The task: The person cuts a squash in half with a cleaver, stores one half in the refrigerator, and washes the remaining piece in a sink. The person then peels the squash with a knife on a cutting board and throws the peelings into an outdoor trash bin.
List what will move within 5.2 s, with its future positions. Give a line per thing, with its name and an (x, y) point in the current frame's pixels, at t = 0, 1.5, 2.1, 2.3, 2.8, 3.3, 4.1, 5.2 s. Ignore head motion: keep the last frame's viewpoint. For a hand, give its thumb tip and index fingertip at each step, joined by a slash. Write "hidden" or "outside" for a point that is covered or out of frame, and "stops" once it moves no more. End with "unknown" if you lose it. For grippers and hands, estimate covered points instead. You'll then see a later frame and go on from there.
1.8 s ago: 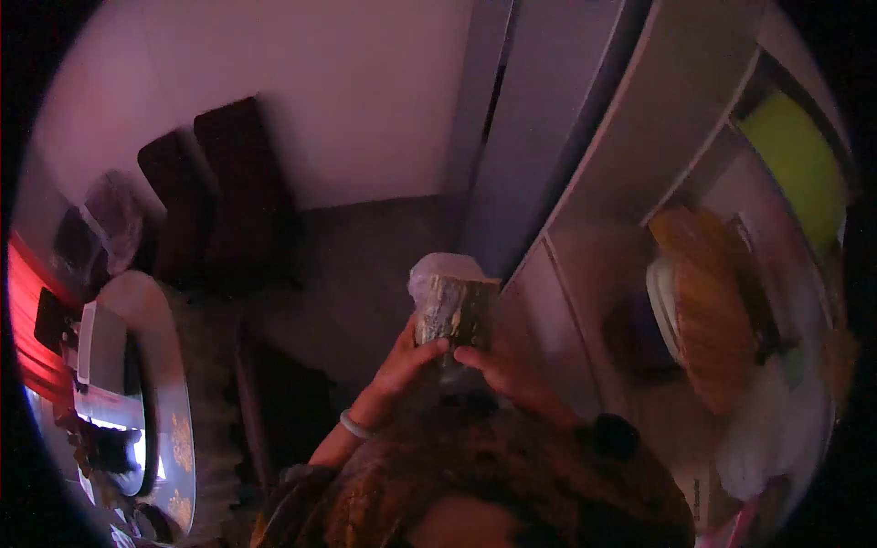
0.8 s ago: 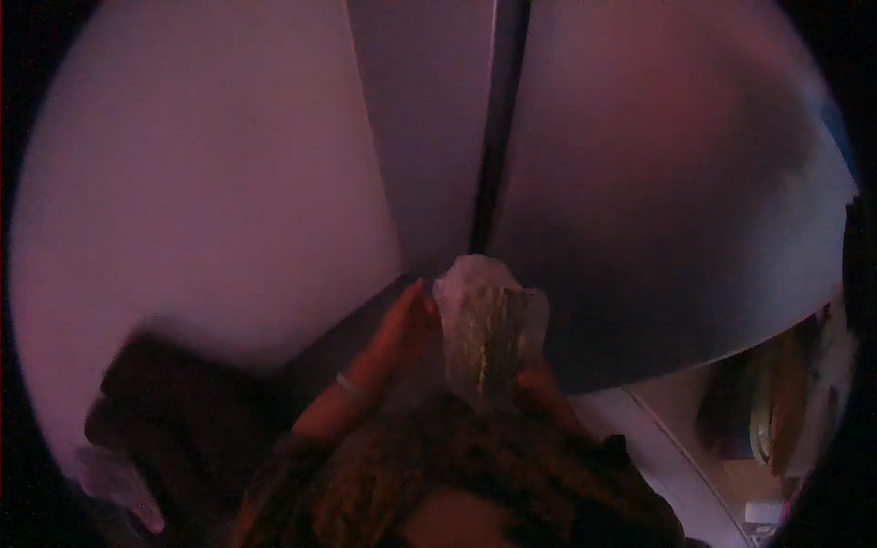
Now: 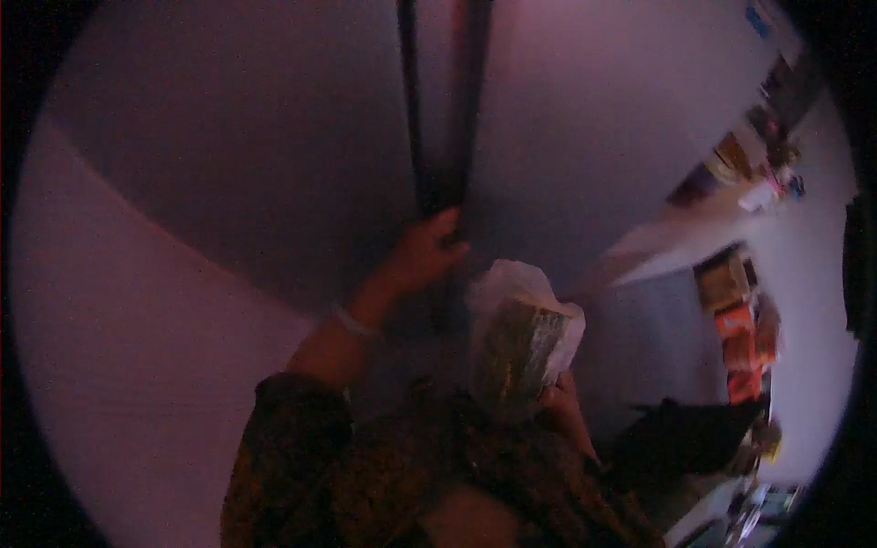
squash half in plastic bag: (522, 342) (446, 396) (543, 207) (573, 193) (559, 63) (542, 41) (534, 33) (543, 40)
refrigerator door with shelves: (582, 151) (752, 212) (780, 221) (785, 233) (764, 210) (764, 210) (764, 210) (721, 279)
left hand: (467, 250)/(460, 216) (522, 449)/(552, 437) (569, 453)/(589, 455) (562, 434)/(581, 436) (507, 335)/(527, 327) (471, 286)/(482, 279) (461, 271)/(472, 265) (478, 344)/(491, 331)
right hand: (542, 392)/(547, 346) (473, 469)/(470, 388) (586, 253)/(548, 208) (612, 228)/(580, 185) (579, 66)/(561, 56) (550, 26)/(549, 36) (550, 23)/(567, 41) (712, 411)/(717, 403)

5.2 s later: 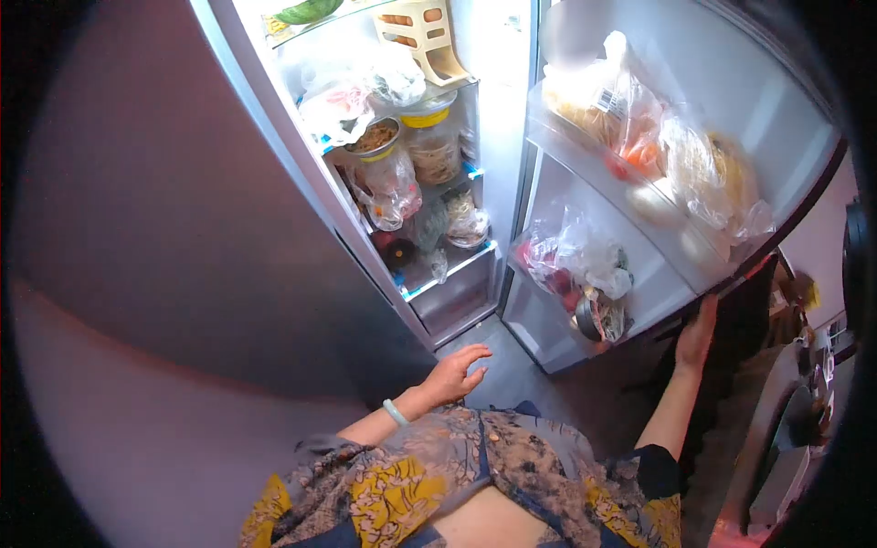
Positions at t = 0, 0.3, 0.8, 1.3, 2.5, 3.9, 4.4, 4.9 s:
refrigerator door with shelves: (658, 185) (656, 183) (622, 163) (495, 126) (368, 93) hidden hidden hidden
left hand: (484, 370)/(488, 354) (476, 386)/(477, 371) (538, 398)/(534, 363) (503, 376)/(477, 329) (429, 334)/(417, 297) (693, 151)/(693, 153) (737, 161)/(738, 164) (773, 179)/(773, 182)
right hand: (715, 298)/(717, 286) (697, 300)/(704, 289) (618, 348)/(636, 319) (523, 352)/(531, 313) (378, 294)/(374, 279) (728, 186)/(722, 186) (782, 206)/(780, 205) (794, 216)/(793, 216)

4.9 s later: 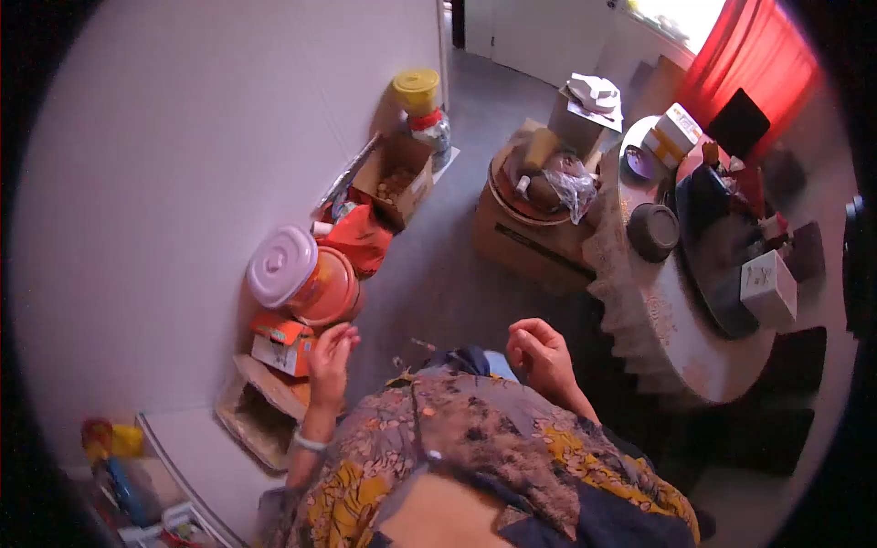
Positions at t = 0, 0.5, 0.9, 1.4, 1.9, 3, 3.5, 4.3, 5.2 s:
left hand: (346, 341)/(350, 328) (373, 146)/(375, 142) (354, 89)/(355, 92) (439, 31)/(441, 34) (469, 2)/(470, 6) outside outside outside/(328, 2) (253, 30)/(253, 34)
right hand: (521, 333)/(515, 330) (496, 132)/(491, 135) (469, 82)/(466, 87) (508, 47)/(506, 51) (519, 7)/(518, 9) outside outside outside (261, 9)/(261, 11)

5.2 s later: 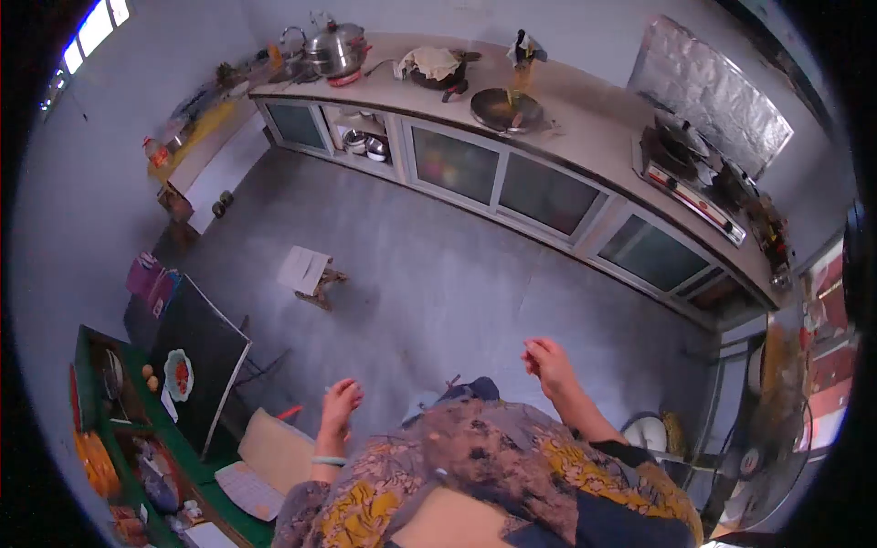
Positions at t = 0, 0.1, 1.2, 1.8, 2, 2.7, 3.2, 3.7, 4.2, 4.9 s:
cut squash piece with yellow flesh: (513, 100) (513, 100) (503, 73) (431, 68) (378, 60) (254, 31) (241, 38) (256, 33) (270, 32) (274, 37)
left hand: (354, 384)/(354, 380) (341, 378)/(341, 375) (376, 143)/(374, 150) (316, 154)/(317, 161) (304, 131)/(304, 137) (261, 68)/(265, 71) (251, 66)/(255, 67) (265, 58)/(269, 60) (280, 54)/(283, 55) (284, 59)/(285, 59)
right hand: (529, 345)/(524, 344) (512, 315)/(507, 315) (510, 96)/(527, 96) (452, 84)/(455, 88) (403, 79)/(404, 84) (270, 64)/(271, 69) (259, 62)/(262, 67) (311, 53)/(311, 57) (316, 63)/(317, 64) (288, 55)/(292, 60)

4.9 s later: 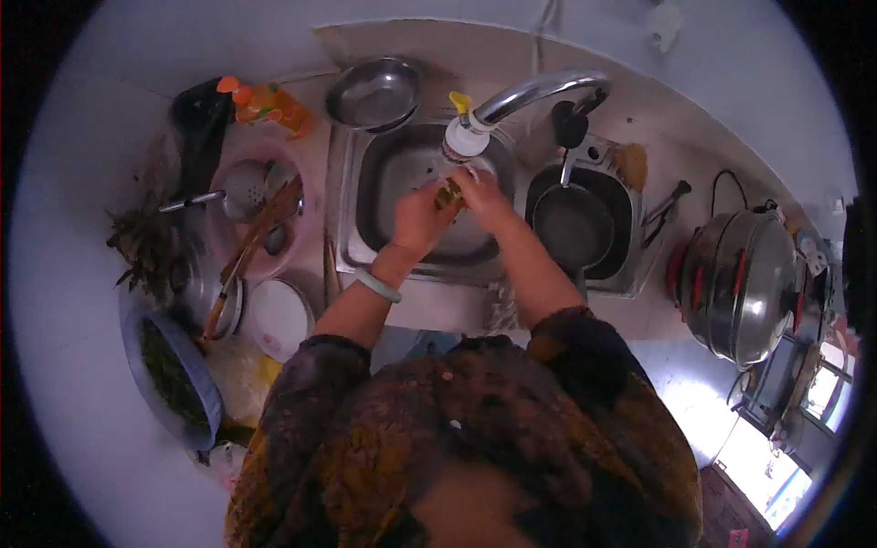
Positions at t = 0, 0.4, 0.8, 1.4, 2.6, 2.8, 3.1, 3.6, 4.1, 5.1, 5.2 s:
cut squash piece with yellow flesh: (449, 193) (441, 191) (440, 189) (436, 185) (443, 176) (443, 180) (450, 178) (462, 183) stops
left hand: (461, 205)/(445, 192) (423, 187)/(431, 184) (407, 160)/(438, 169) (423, 177)/(417, 160) (438, 178)/(433, 161) (439, 181)/(436, 163) (446, 184)/(440, 163) (458, 197)/(452, 171) (446, 178)/(446, 173) (452, 193)/(442, 169) (455, 192)/(446, 168)
right hand: (449, 168)/(452, 165) (437, 176)/(444, 169) (438, 179)/(458, 163) (457, 176)/(454, 173) (568, 168)/(565, 167) (572, 170)/(568, 169) (555, 189)/(551, 185) (465, 185)/(476, 175) (458, 186)/(473, 166) (462, 183)/(481, 167) (464, 178)/(480, 152)

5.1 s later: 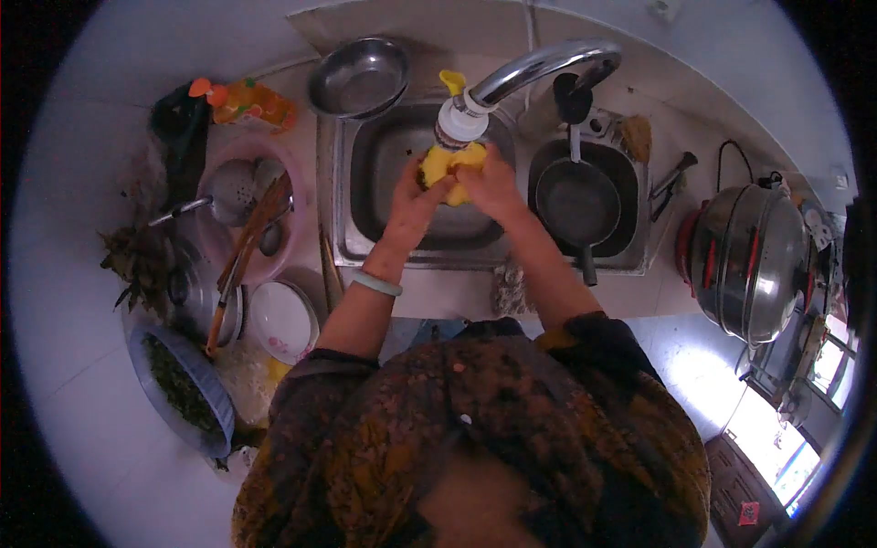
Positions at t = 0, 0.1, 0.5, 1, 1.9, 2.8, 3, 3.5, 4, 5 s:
cut squash piece with yellow flesh: (454, 173) (457, 171) (453, 173) (454, 172) (454, 169) (461, 167) (464, 162) (455, 167) (464, 159) (455, 152)
left hand: (450, 178)/(438, 153) (454, 177)/(442, 152) (443, 160)/(437, 145) (451, 179)/(436, 146) (456, 181)/(430, 147) (458, 183)/(440, 146) (462, 182)/(444, 140) (446, 181)/(436, 142) (454, 183)/(439, 139) (442, 160)/(429, 133)
right hand: (460, 166)/(479, 147) (462, 161)/(477, 132) (458, 165)/(474, 146) (461, 164)/(470, 134) (465, 164)/(479, 140) (467, 161)/(484, 134) (469, 158)/(483, 128) (458, 162)/(467, 132) (453, 190)/(456, 172) (446, 168)/(451, 163)

